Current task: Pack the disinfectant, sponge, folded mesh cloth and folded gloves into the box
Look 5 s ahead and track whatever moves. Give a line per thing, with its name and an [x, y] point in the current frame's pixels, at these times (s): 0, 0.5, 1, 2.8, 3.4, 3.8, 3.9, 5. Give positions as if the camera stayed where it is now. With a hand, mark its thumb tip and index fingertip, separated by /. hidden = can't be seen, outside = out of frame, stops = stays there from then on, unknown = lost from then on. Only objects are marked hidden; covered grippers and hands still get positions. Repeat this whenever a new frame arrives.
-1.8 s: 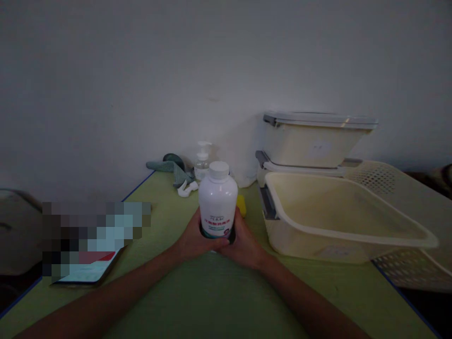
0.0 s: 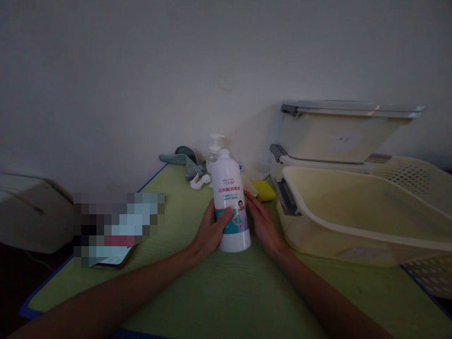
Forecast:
white disinfectant bottle: [230, 203] [231, 204] [228, 204] [245, 169] [434, 183] [359, 225] [349, 224] [337, 259]
open cream plastic box: [364, 217] [364, 217] [364, 217] [364, 217] [359, 231] [444, 319] [427, 311] [431, 300]
left hand: [232, 204]/[230, 201] [238, 212]/[229, 201] [235, 208]/[226, 199] [241, 228]/[245, 209] [373, 259]/[320, 242] [381, 335]/[309, 300] [375, 338]/[304, 303] [402, 335]/[313, 304]
right hand: [245, 199]/[239, 189] [245, 210]/[239, 198] [247, 207]/[240, 191] [271, 207]/[277, 132] [435, 209]/[443, 147] [386, 244]/[357, 196] [374, 249]/[345, 200] [360, 286]/[331, 242]

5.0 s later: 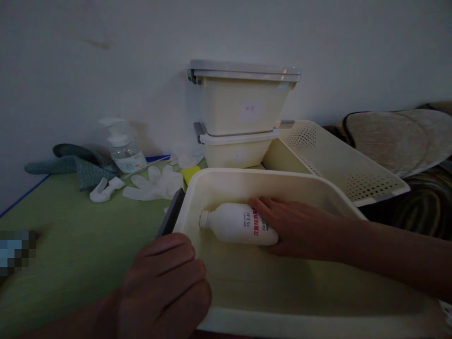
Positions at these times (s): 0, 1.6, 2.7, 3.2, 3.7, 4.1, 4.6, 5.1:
white disinfectant bottle: [253, 224] [243, 197] hidden hidden [255, 178] stops
open cream plastic box: [282, 259] [261, 205] [256, 184] [258, 181] stops
white disposable glove: [155, 186] [155, 186] [155, 186] [155, 186] [165, 190] [160, 192] [165, 189] [184, 182]
left hand: [256, 313]/[196, 310] [213, 239]/[220, 244] [213, 229]/[229, 210] [173, 210]/[176, 183] [156, 203]/[164, 201] [121, 189]/[124, 178] [121, 185]/[112, 172] [202, 185]/[202, 169]
right hand: [269, 239]/[250, 209] [268, 214]/[246, 184] unknown

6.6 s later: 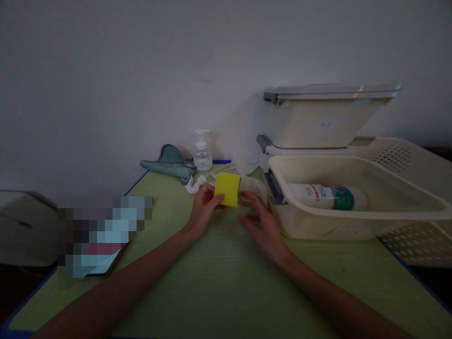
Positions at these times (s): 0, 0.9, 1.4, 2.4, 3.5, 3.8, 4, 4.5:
yellow sponge: [227, 189] [226, 199] [231, 204] [232, 206] [237, 212] [230, 205] stops
left hand: [225, 192]/[215, 195] [226, 201]/[213, 204] [232, 206]/[216, 208] [230, 207]/[217, 209] [236, 218]/[219, 215] [229, 206]/[215, 208] [230, 208]/[215, 209] [231, 210]/[218, 210]
right hand: [240, 216]/[240, 191] [237, 213]/[238, 210] [231, 222]/[234, 228] [238, 218]/[239, 228] [241, 224]/[242, 232] [239, 217]/[238, 232] [236, 219]/[237, 233] [233, 221]/[239, 234]

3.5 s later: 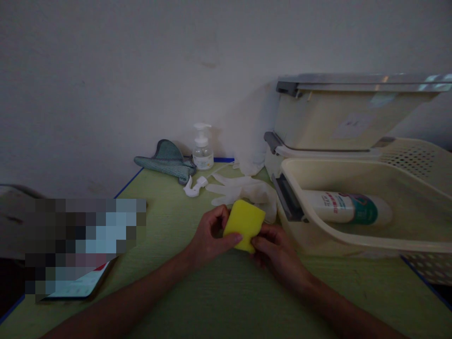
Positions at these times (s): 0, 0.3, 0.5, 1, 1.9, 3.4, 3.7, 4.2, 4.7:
yellow sponge: [244, 226] [236, 217] [237, 217] [239, 218] [234, 207] [212, 188] [203, 206] [276, 236] [288, 244]
open cream plastic box: [364, 210] [364, 210] [364, 210] [364, 210] [364, 210] [364, 210] [267, 254] [265, 267] [259, 267]
left hand: [244, 235]/[223, 228] [236, 221]/[218, 219] [237, 223]/[218, 220] [238, 225]/[221, 221] [230, 211]/[227, 205] [210, 198]/[187, 189] [203, 204]/[188, 193] [202, 201]/[194, 196] [202, 197]/[195, 199]
right hand: [249, 240]/[249, 248] [247, 234]/[244, 249] [244, 237]/[244, 251] [240, 238]/[246, 252] [327, 276]/[317, 259] [258, 287]/[248, 280] [208, 202]/[206, 200] [286, 236]/[271, 235] [297, 227]/[265, 216]

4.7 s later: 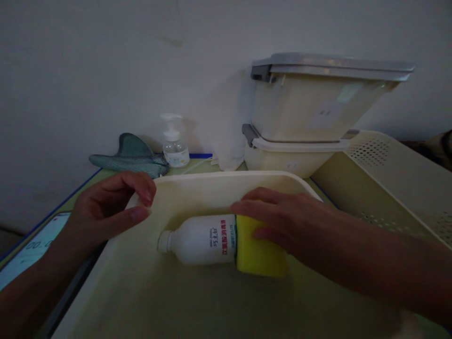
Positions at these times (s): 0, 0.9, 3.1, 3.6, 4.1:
yellow sponge: [260, 248] [261, 289] [260, 282] [252, 272] [263, 286]
open cream plastic box: [237, 268] [233, 265] hidden [232, 261] [224, 261]
right hand: [270, 226]/[235, 216] [285, 268]/[265, 282] [283, 260]/[293, 299] [287, 268]/[273, 302] [287, 258]/[285, 292]

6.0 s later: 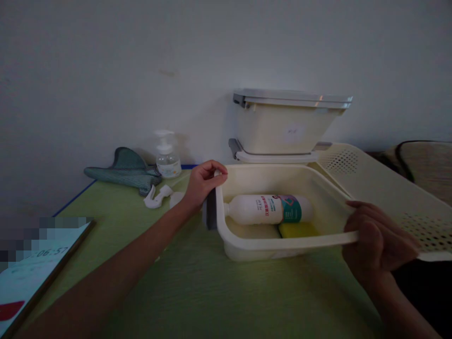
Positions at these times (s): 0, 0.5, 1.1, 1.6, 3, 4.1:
open cream plastic box: [282, 215] [288, 210] [289, 208] stops
white disposable glove: [177, 199] [177, 199] [177, 199] [185, 210] [176, 227] [176, 227]
left hand: [229, 176]/[224, 174] [237, 171]/[234, 170] [210, 174]/[215, 169] [187, 217]/[186, 199] [156, 192]/[150, 178] unknown
right hand: [353, 225]/[352, 242] [369, 216]/[345, 225] [366, 214]/[343, 221] unknown

